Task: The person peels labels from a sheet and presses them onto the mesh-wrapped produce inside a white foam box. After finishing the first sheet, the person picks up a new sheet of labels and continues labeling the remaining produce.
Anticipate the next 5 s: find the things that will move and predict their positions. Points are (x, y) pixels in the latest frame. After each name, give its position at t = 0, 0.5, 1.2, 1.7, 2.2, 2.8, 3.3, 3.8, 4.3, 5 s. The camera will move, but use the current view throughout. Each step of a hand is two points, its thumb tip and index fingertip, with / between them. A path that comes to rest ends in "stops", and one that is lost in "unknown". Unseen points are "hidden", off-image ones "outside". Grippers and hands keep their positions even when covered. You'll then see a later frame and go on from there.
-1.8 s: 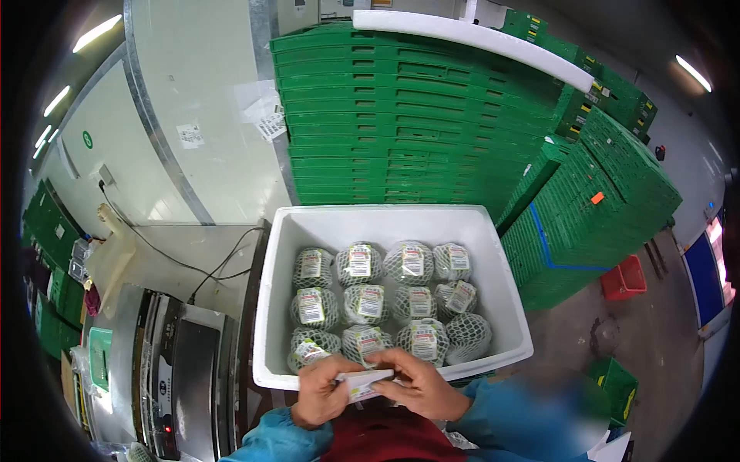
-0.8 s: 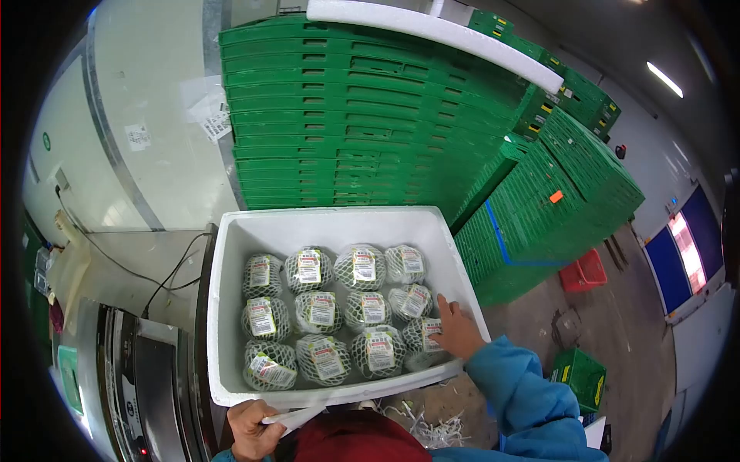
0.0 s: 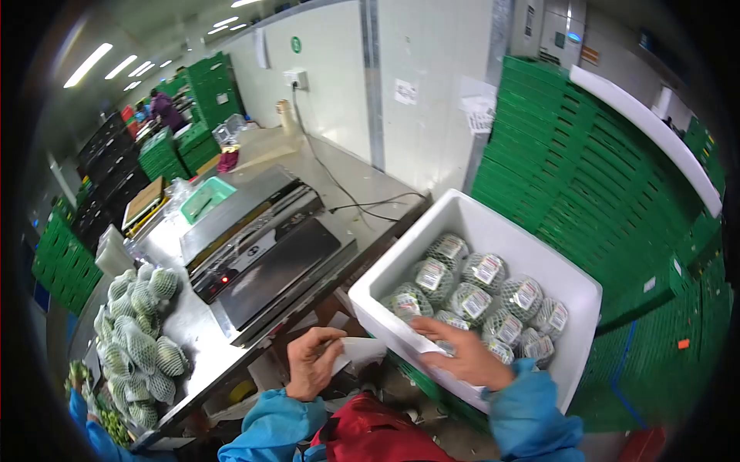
white label backing strip: (361, 351) (310, 345) (265, 305) (266, 297) (266, 297) (266, 297) (266, 297) (266, 297) (266, 297) hidden
sheet of small green stickers: hidden (204, 215) (204, 215) (204, 215) (204, 215) (181, 157) (301, 186) (311, 214) (263, 217) (319, 265)
left hand: (339, 345)/(338, 334) (299, 336)/(298, 332) (272, 345)/(274, 342) (209, 317)/(212, 313) (163, 299)/(165, 295) (170, 235)/(174, 232) (280, 228)/(283, 229) (293, 233)/(278, 199) (249, 227)/(246, 212) (321, 233)/(321, 234)
right hand: (422, 356)/(418, 323) (302, 333)/(302, 322) (259, 288)/(255, 278) (239, 217)/(242, 220) (209, 207)/(222, 203) (198, 159)/(203, 154) (331, 218)/(338, 200) (349, 227)/(352, 208) (295, 227)/(298, 219) (365, 276)/(372, 275)

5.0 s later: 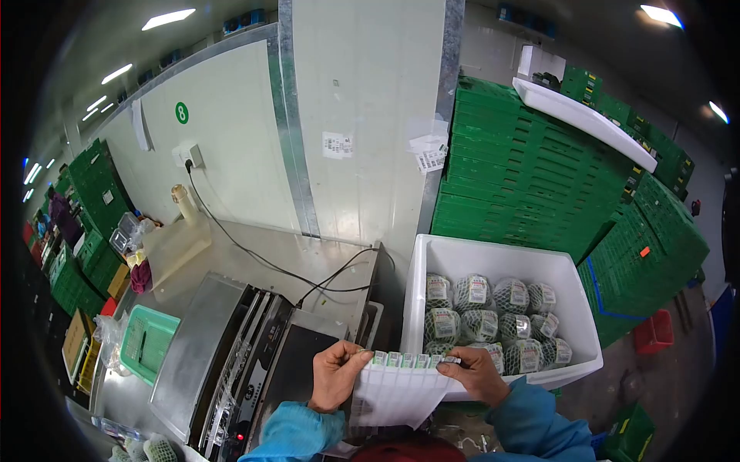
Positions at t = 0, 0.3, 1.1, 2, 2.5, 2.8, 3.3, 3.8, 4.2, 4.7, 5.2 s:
sheet of small green stickers: (399, 389) (417, 376) (423, 366) (415, 365) (417, 358) (414, 359) (422, 357) (424, 360) (425, 360) (438, 354) (447, 355)
left hand: (370, 356)/(367, 357) (405, 337)/(400, 343) (402, 327)/(401, 332) (391, 335)/(388, 340) (391, 330)/(392, 337) (385, 331)/(386, 336) (396, 329)/(396, 335) (396, 332)/(396, 337) (397, 330)/(397, 336) (413, 325)/(413, 329) (424, 326)/(424, 331)
right hand: (441, 368)/(441, 362) (422, 334)/(416, 323) (436, 339)/(433, 332) (444, 285)/(444, 287) (440, 284)/(442, 283) (450, 280)/(451, 282) (451, 287)/(452, 289) (448, 290)/(449, 291) (471, 278)/(471, 282) (490, 287)/(492, 283) (541, 274)/(540, 277)

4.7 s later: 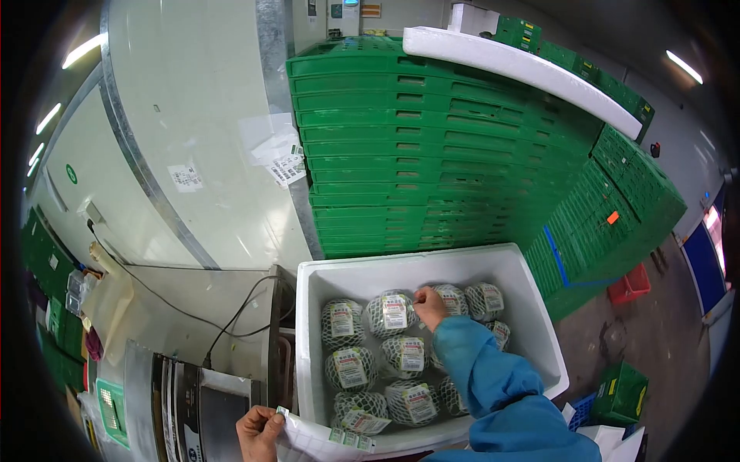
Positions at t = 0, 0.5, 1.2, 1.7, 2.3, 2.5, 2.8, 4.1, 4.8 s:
sheet of small green stickers: (321, 441) (333, 442) (376, 436) (375, 445) (390, 458) (394, 452) (408, 438) (406, 293) (403, 294)
left hand: (279, 417)/(281, 421) (290, 420)/(291, 425) (335, 416)/(334, 421) (346, 402)/(345, 405) (378, 436)/(379, 420) (375, 430)/(375, 420) (386, 415)/(387, 406) (461, 318)/(482, 322) (459, 319)/(471, 319)
right hand: (413, 304)/(416, 296) (478, 280)/(478, 281) (465, 288)/(467, 286) (437, 334)/(425, 333) (407, 419)/(406, 412) (503, 297)/(502, 297) (500, 295)/(502, 297) (502, 296)/(503, 297) (501, 308)/(505, 295)

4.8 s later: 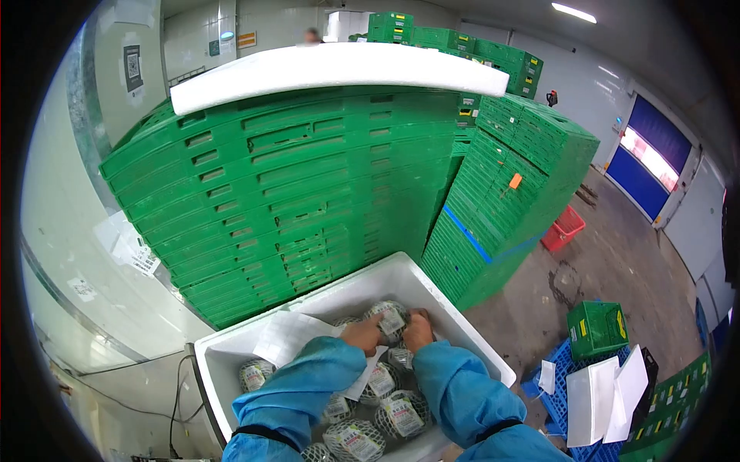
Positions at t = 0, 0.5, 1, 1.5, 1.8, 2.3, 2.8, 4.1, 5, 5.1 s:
sheet of small green stickers: (301, 342) (356, 355) (342, 407) (350, 425) (335, 422) (324, 418) (290, 408) (291, 404) (272, 394) (269, 394)
left hand: (368, 349)/(382, 343) (362, 329)/(367, 318) (314, 379)/(316, 347) (317, 369)/(314, 363) (319, 364)/(319, 359) (315, 354)/(315, 352) (283, 356)/(284, 356) (287, 359)/(286, 356) (252, 347)/(249, 344) (246, 344)/(243, 342)
right hand: (411, 321)/(411, 306) (400, 341)/(385, 339) (396, 364)/(392, 351) (397, 354)/(389, 350) (378, 357)/(370, 348) (410, 366)/(408, 361) (438, 352)/(438, 351) stops

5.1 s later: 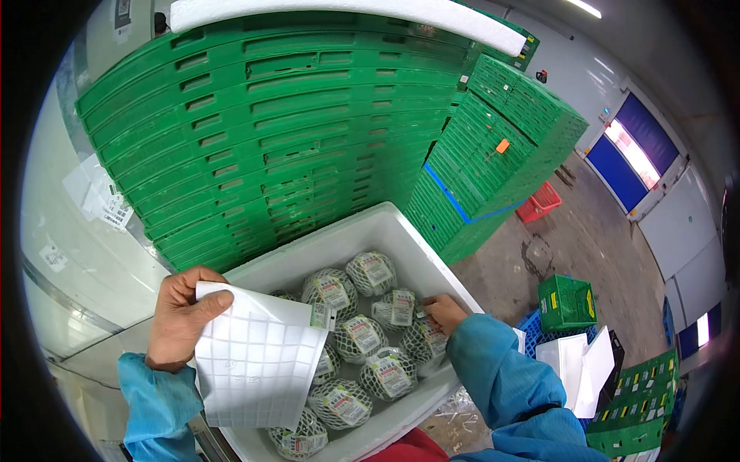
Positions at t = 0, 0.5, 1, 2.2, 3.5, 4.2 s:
sheet of small green stickers: (260, 356) (260, 359) hidden (317, 382) (347, 314) (370, 332)
right hand: (425, 311)/(419, 306) (423, 316)/(423, 318) (387, 320)/(383, 310) (437, 315)/(434, 311) (445, 337)/(440, 336) (439, 337)/(436, 331)

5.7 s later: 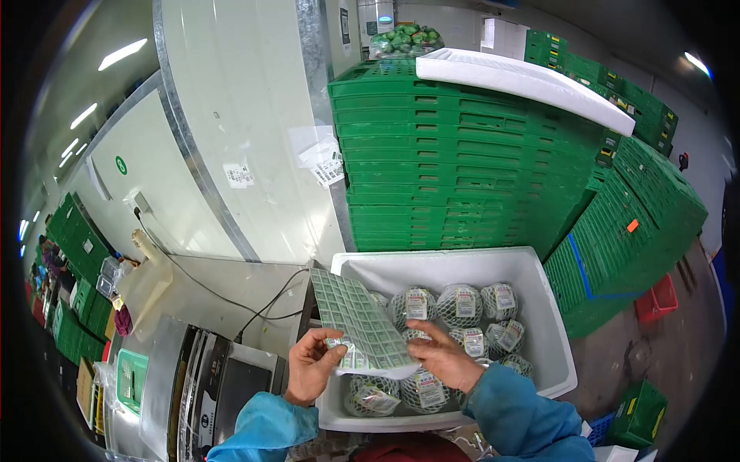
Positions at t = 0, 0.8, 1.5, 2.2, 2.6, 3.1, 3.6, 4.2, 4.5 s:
sheet of small green stickers: (361, 326) (368, 347) (386, 384) (394, 376) (411, 370) (372, 359) (351, 338) (326, 339) (302, 348)
left hand: (345, 349)/(340, 335) (323, 352)/(314, 342) (363, 335)/(350, 346) (388, 325)/(380, 338) (396, 332)/(394, 331) (345, 323)/(349, 306) (319, 304)/(320, 285) (285, 313)/(284, 294) (261, 324)/(260, 303)
right hand: (413, 348)/(411, 326) (406, 345)/(413, 336) (448, 314)/(443, 314) (400, 311)/(401, 302) (407, 309)/(403, 303) (502, 351)/(499, 351) (505, 375)/(506, 371) (479, 304)/(481, 302) (471, 296)/(472, 295)

